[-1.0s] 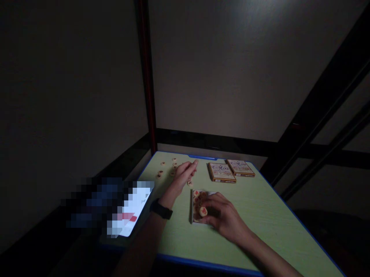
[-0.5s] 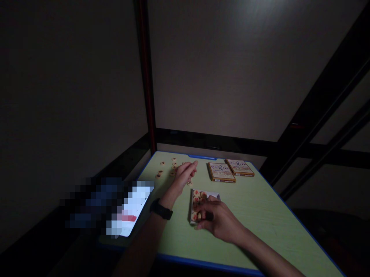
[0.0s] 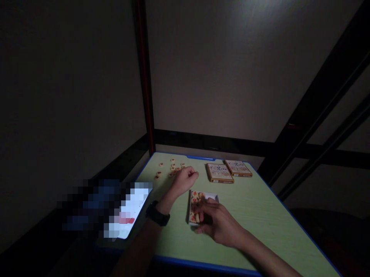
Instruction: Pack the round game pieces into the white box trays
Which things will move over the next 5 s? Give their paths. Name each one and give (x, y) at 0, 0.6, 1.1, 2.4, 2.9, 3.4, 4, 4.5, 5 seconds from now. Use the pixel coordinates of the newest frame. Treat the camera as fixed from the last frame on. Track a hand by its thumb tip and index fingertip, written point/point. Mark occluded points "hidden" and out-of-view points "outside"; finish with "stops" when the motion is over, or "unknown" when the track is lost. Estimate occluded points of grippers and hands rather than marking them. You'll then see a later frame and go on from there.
round wooden piece with red character: hidden hidden hidden hidden hidden hidden (190, 168) (207, 210) (204, 219)
left hand: (197, 173)/(193, 179) (190, 223)/(197, 216) (191, 226)/(200, 220) (191, 223)/(199, 221) (188, 215)/(192, 211) (171, 169)/(174, 171) (174, 171)/(176, 173) (173, 171)/(175, 170) (177, 168)/(178, 167)
right hand: (196, 232)/(195, 218) (201, 229)/(200, 221) (204, 227)/(200, 221) (202, 228)/(199, 227) (200, 193)/(198, 194) (175, 169)/(176, 166) (196, 172)/(190, 172) (214, 220)/(210, 217) (209, 214)/(208, 219)

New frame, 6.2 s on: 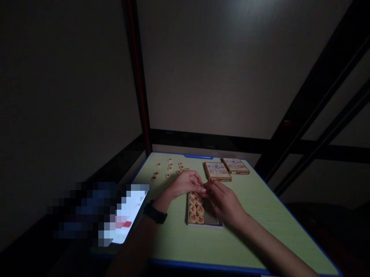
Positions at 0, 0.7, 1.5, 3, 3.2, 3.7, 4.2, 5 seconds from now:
round wooden piece with red character: (203, 189) (201, 218) stops
left hand: (207, 193)/(200, 185) (193, 169)/(191, 180) (183, 173)/(182, 176) (170, 170)/(169, 168) (170, 170)/(164, 166) (180, 176)/(175, 169) (164, 173)/(166, 170) (165, 173)/(167, 171)
right hand: (205, 194)/(200, 189) (201, 222)/(194, 219) (206, 185)/(201, 188) (185, 186)/(187, 181) (186, 168)/(185, 168) (171, 164)/(165, 165) unknown

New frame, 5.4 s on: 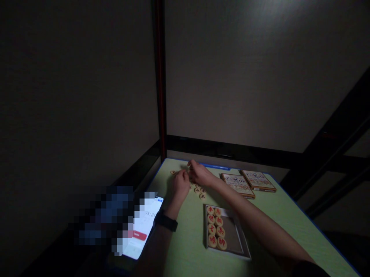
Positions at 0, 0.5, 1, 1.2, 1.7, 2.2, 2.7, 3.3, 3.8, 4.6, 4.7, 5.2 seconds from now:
round wooden piece with black character: (190, 165) (216, 191) (219, 193) (222, 190) (220, 193) (222, 195) (221, 196) (225, 214) (225, 211) stops
round wooden piece with black character: hidden (212, 191) (217, 194) (214, 190) (220, 197) (222, 199) (222, 200) (226, 218) (227, 215) hidden hidden hidden
left hand: (186, 173)/(190, 173) (224, 197)/(217, 196) (224, 194)/(219, 190) (219, 188)/(215, 187) (227, 196)/(223, 195) (228, 198)/(223, 195) (224, 188)/(220, 197) (212, 192)/(210, 202) (213, 195)/(211, 205) stops
right hand: (192, 174)/(187, 167) (218, 201)/(214, 193) (223, 200)/(218, 192) (225, 195)/(222, 186) (225, 198)/(220, 190) (223, 199)/(221, 192) (224, 200)/(220, 194) (227, 220)/(225, 217) (227, 216)/(223, 211) stops

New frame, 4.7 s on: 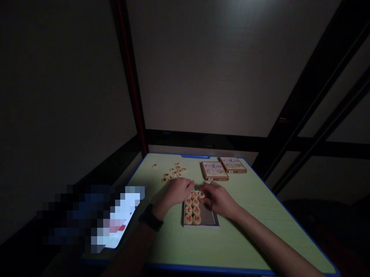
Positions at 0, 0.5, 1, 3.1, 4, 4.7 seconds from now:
round wooden piece with black character: hidden hidden hidden hidden (180, 180) (186, 174)
left hand: (192, 183)/(191, 192) (192, 182)/(191, 191) (192, 182)/(191, 191) (160, 169)/(162, 167) (165, 178)/(168, 178) (177, 169)/(180, 173)
right hand: (203, 200)/(199, 193) (204, 199)/(199, 194) (203, 199)/(200, 193) (185, 169)/(181, 167) (185, 185)/(180, 186) (189, 178)/(184, 174)

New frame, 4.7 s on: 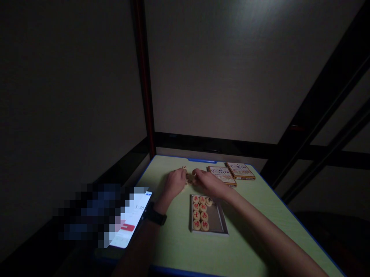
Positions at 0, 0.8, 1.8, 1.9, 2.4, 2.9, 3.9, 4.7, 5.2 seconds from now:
round wooden piece with black character: (194, 178) (209, 186) (210, 189) (210, 189) (212, 188) (211, 188) (215, 185) (213, 200) (212, 199)
round wooden piece with black character: (186, 177) (206, 184) (208, 191) (208, 191) (209, 189) (209, 190) (213, 187) hidden hidden
left hand: (184, 173)/(188, 176) (211, 190)/(211, 183) (211, 189)/(211, 186) (210, 188)/(210, 186) (209, 187)/(209, 186) (211, 189)/(212, 185) (212, 184)/(210, 183) (205, 198)/(210, 200) (205, 198)/(209, 202)
right hand: (197, 182)/(192, 178) (209, 189)/(206, 184) (209, 194)/(207, 184) (210, 193)/(208, 185) (211, 191)/(210, 185) (211, 192)/(210, 183) (215, 191)/(212, 182) (218, 207)/(213, 205) (217, 202)/(213, 202)

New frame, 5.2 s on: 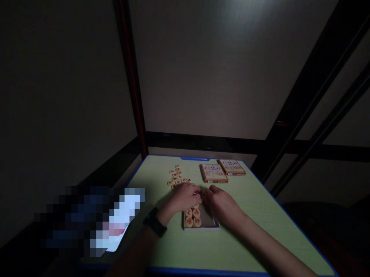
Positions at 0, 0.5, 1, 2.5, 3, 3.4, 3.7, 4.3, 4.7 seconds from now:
left hand: (197, 195)/(201, 199) (196, 193)/(201, 196) (167, 175)/(169, 173) (174, 179)/(175, 180) (177, 188)/(177, 185) (179, 187)/(179, 187) (180, 181)/(179, 183) (181, 181)/(184, 177) (181, 181)/(183, 179)
right hand: (209, 199)/(205, 198) (210, 200)/(205, 199) (215, 190)/(211, 186) (212, 192)/(208, 191) stops

